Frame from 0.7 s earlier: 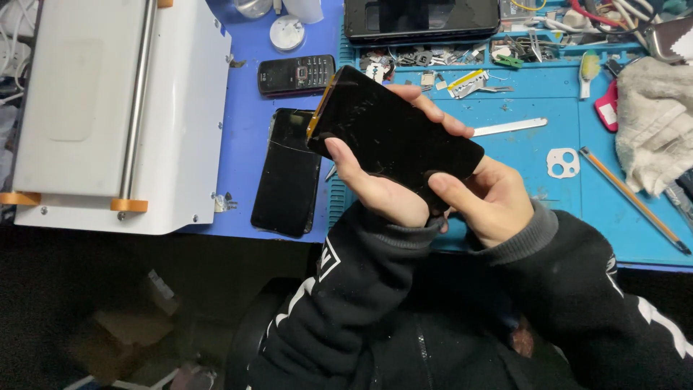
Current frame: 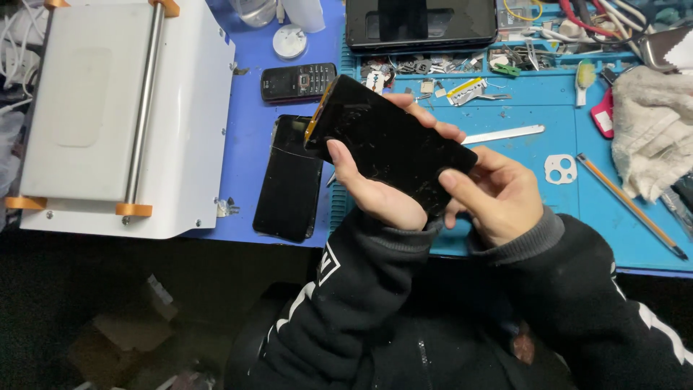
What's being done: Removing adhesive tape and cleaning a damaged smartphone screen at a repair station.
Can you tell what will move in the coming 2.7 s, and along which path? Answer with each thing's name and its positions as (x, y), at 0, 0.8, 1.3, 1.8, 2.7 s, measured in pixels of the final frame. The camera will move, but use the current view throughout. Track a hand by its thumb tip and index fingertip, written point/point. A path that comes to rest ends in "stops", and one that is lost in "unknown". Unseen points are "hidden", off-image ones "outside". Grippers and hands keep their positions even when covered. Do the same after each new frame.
black smartphone screen with orange tape edge: (390, 145) (400, 148) (406, 146) (401, 142) (423, 77)
left hand: (323, 141)/(406, 108) (339, 137)/(418, 104) (343, 131)/(428, 105) (341, 126)/(423, 97) (446, 126)/(368, 87)
right hand: (456, 170)/(447, 164) (452, 174)/(447, 150) (457, 168)/(449, 162) (450, 178)/(441, 161) (495, 126)/(496, 116)

